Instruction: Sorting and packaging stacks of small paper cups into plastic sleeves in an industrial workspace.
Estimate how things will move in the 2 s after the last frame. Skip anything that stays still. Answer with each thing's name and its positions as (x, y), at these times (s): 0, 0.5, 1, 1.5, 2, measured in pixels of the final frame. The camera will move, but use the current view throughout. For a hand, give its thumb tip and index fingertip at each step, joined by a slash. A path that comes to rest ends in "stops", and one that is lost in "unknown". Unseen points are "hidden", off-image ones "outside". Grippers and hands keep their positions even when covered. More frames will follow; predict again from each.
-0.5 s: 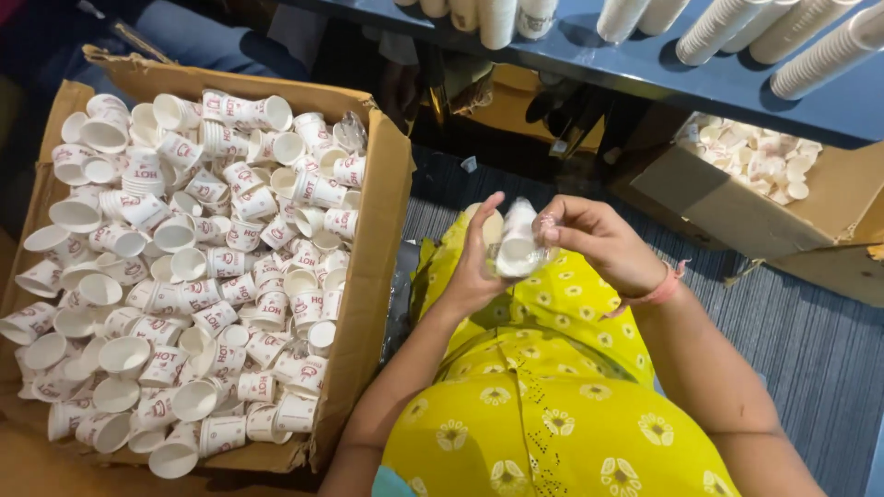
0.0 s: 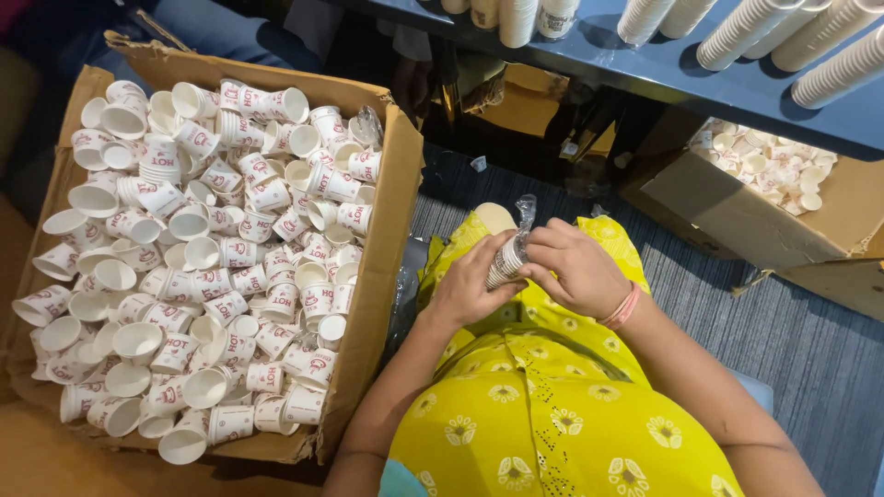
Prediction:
stack of paper cups in clear plastic sleeve: (508, 258) (512, 273) (505, 282) (512, 269) (480, 232)
left hand: (525, 285)/(515, 228) (523, 298)/(519, 241) (519, 306)/(510, 250) (512, 295)/(507, 225) (503, 257)/(489, 219)
right hand: (524, 275)/(523, 260) (530, 280)/(536, 264) (528, 296)/(521, 282) (541, 245)/(509, 245) (503, 261)/(493, 218)

